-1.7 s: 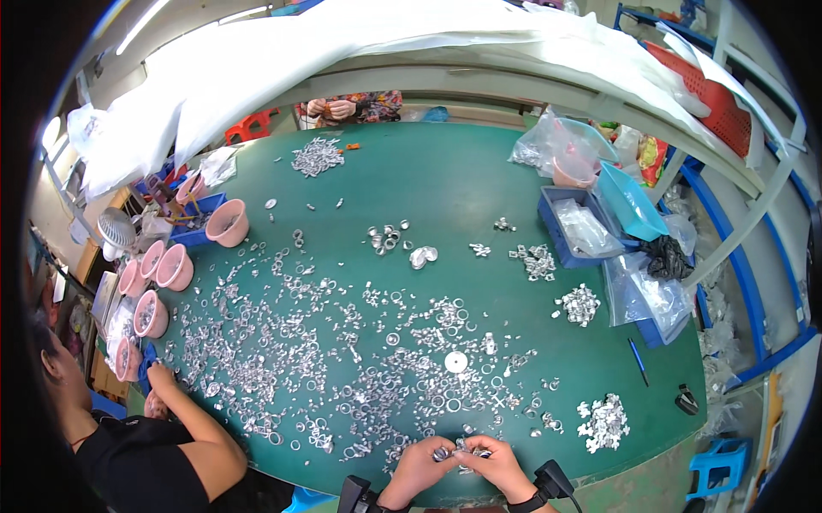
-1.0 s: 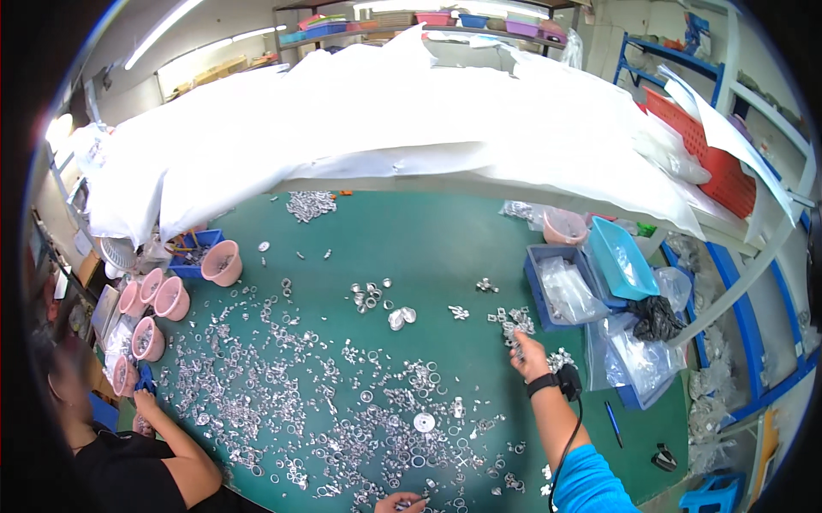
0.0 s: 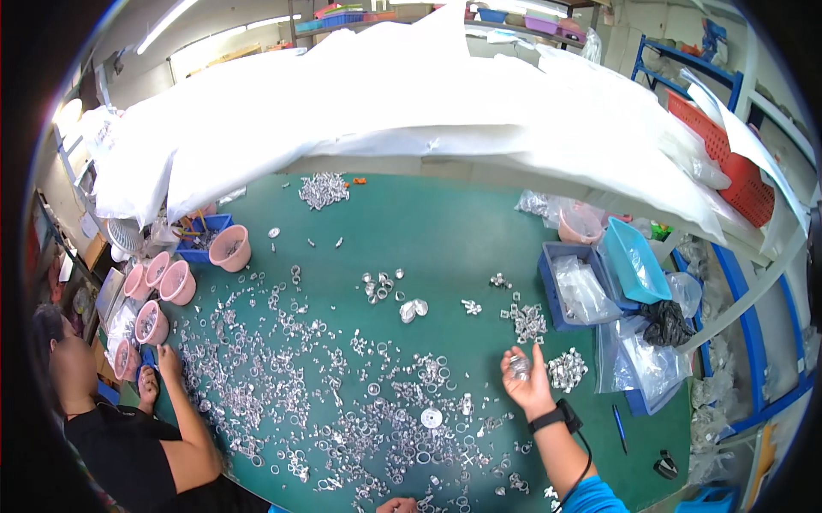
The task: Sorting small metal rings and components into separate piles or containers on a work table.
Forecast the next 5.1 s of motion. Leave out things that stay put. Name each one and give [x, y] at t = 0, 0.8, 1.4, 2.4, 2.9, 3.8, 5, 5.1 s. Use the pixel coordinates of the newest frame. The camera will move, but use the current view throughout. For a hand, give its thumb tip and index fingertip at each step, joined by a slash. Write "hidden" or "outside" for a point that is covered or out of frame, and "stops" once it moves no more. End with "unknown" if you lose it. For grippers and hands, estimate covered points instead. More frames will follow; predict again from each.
bunch of silver metal rings: [519, 367] [459, 495] hidden hidden [436, 492] [433, 499] [475, 511] [474, 512]
handful of silver metal rings: outside outside hidden [378, 507] [378, 505] hidden hidden hidden
left hand: [409, 501]/[415, 506] outside [381, 500]/[386, 504] [374, 486]/[395, 491] [374, 492]/[391, 488] [375, 511]/outside [350, 486]/[346, 475] [348, 473]/[344, 463]
right hand: [535, 345]/[517, 350] [463, 480]/[458, 482] [435, 476]/[433, 461] [412, 451]/[419, 442] [445, 475]/[430, 481] [440, 485]/[432, 482] [485, 493]/[478, 501] [485, 496]/[478, 503]

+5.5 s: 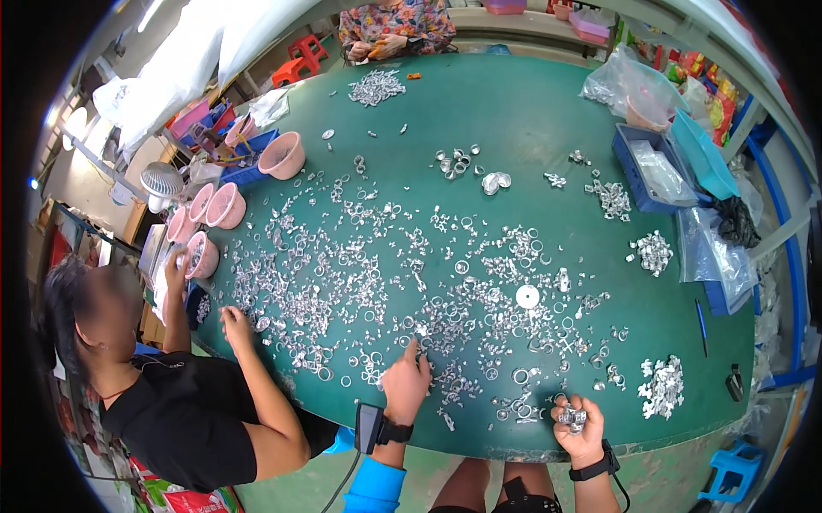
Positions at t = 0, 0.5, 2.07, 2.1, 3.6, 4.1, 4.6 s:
bunch of silver metal rings: [573, 418] [583, 422] [650, 414] [650, 413] [646, 379] [675, 355] [674, 334]
left hand: [423, 360]/[418, 346] [423, 336]/[424, 322] [510, 264]/[507, 251] [504, 257]/[501, 244] [581, 388]/[588, 372] [568, 413]/[567, 406] [582, 412]/[579, 405]
right hand: [587, 398]/[580, 408] [594, 399]/[588, 412] [651, 393]/[645, 403] [651, 392]/[646, 402] [651, 356]/[644, 363] [673, 333]/[671, 347] [657, 308]/[661, 298]

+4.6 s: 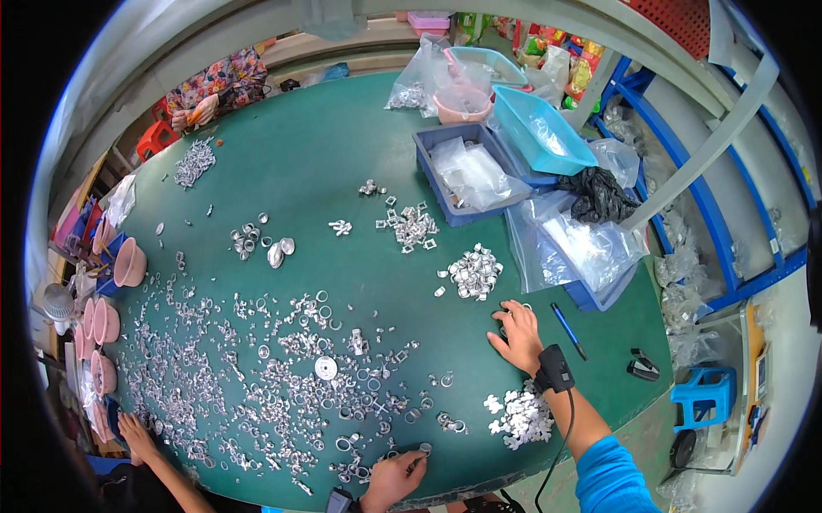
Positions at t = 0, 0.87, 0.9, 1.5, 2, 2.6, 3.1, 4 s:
bunch of silver metal rings: [516, 364] [512, 324] stops
handful of silver metal rings: hidden [513, 422] [511, 413] [507, 385] [503, 362] stops
left hand: [425, 463]/[423, 455] [482, 466]/[478, 467] [474, 466]/[470, 466] [440, 458]/[436, 456] [416, 471]/[413, 476] [411, 475]/[409, 480] [396, 472]/[397, 470] [311, 491]/[307, 484]
right hand: [498, 329]/[500, 318] [507, 401]/[503, 414] [506, 393]/[503, 408] [490, 377]/[494, 367] [538, 378]/[538, 369] [523, 360]/[523, 352] [504, 398]/[498, 394] [472, 462]/[478, 455]

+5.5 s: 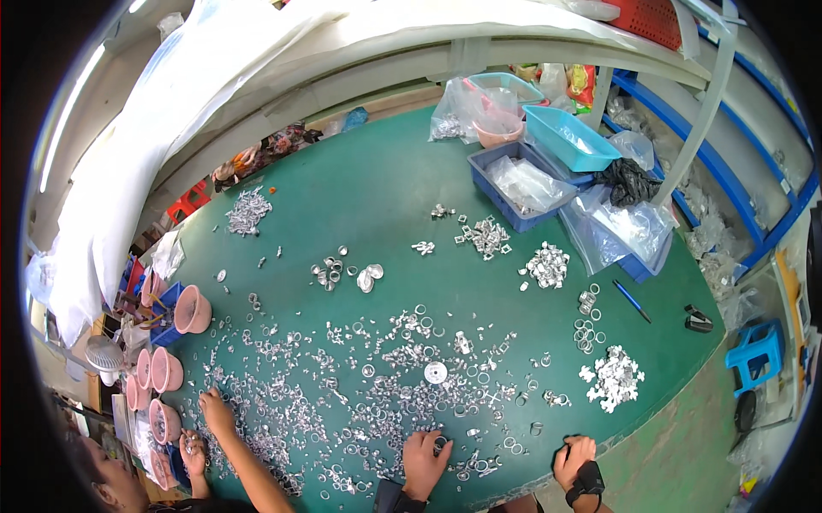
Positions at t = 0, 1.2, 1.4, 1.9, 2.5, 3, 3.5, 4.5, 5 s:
few small silver metal components: hidden hidden hidden hidden hidden hidden [425, 343] [429, 353] [494, 395]
left hand: [448, 445]/[438, 434] [470, 380]/[465, 359] [448, 416]/[433, 397] [418, 389]/[401, 367] [422, 401]/[414, 382] [404, 468]/[399, 455] [422, 439]/[419, 426] [414, 390]/[407, 389] [393, 398]/[395, 386]

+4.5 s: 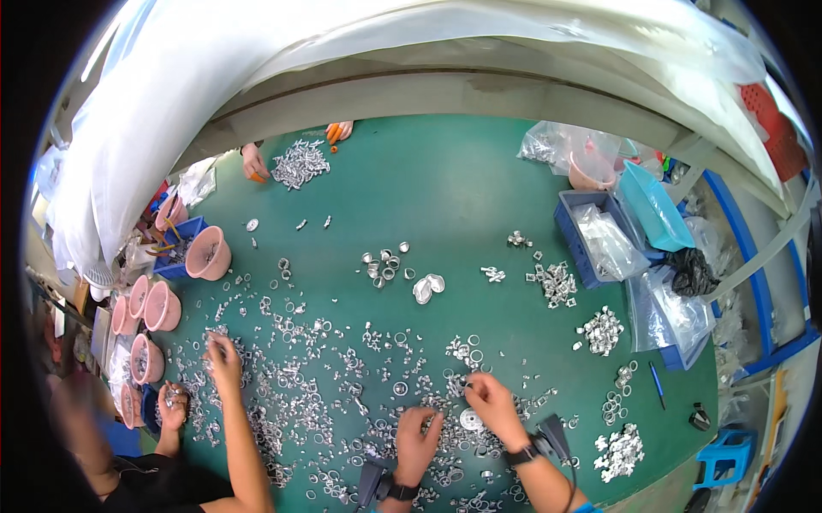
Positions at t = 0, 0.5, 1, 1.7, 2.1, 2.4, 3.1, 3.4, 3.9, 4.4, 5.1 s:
few small silver metal components: [467, 386] [519, 445] [508, 437] [504, 421] [499, 418] [483, 425] [458, 434] [460, 432] [468, 432] [450, 404] [479, 457]
left hand: [441, 420]/[435, 416] [418, 423]/[423, 410] [439, 430]/[453, 440] [453, 430]/[449, 420] [444, 431]/[443, 423] [453, 424]/[450, 422] [440, 447]/[430, 443] [426, 446]/[428, 447] [422, 398]/[421, 392] [393, 419]/[399, 417] [441, 445]/[438, 446]
right hand: [466, 394]/[469, 387] [522, 438]/[515, 435] [518, 433]/[503, 425] [496, 420]/[498, 415] [499, 416]/[512, 433] [480, 427]/[488, 443] [457, 435]/[461, 430] [454, 437]/[457, 432] [462, 436]/[459, 431] [440, 411]/[446, 404] [474, 459]/[475, 453]

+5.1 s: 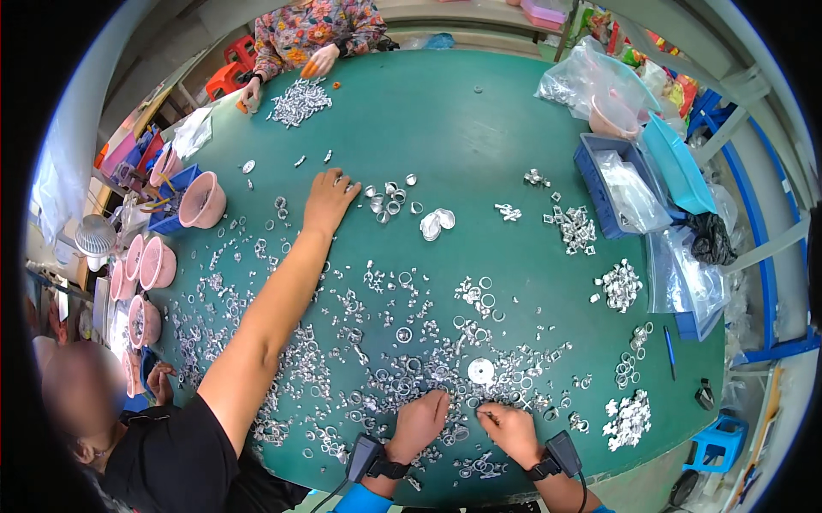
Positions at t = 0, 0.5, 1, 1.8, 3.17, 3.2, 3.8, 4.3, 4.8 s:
few small silver metal components: [487, 414] [469, 421] [464, 421] [475, 432] [471, 465] [474, 465] [488, 471] [515, 461] [561, 488]
left hand: [448, 399]/[444, 400] [449, 408]/[446, 398] [429, 410]/[427, 416] [460, 449]/[458, 439] [411, 454]/[406, 462] [410, 459]/[405, 468] [473, 470]/[460, 470] [456, 475]/[457, 479] [472, 480]/[469, 487]
right hand: [482, 416]/[483, 410] [470, 423]/[472, 419] [461, 422]/[470, 418] [472, 432]/[478, 431] [465, 467]/[470, 468] [472, 466]/[472, 470] [494, 471]/[497, 466] [511, 464]/[514, 456] [561, 476]/[554, 477]

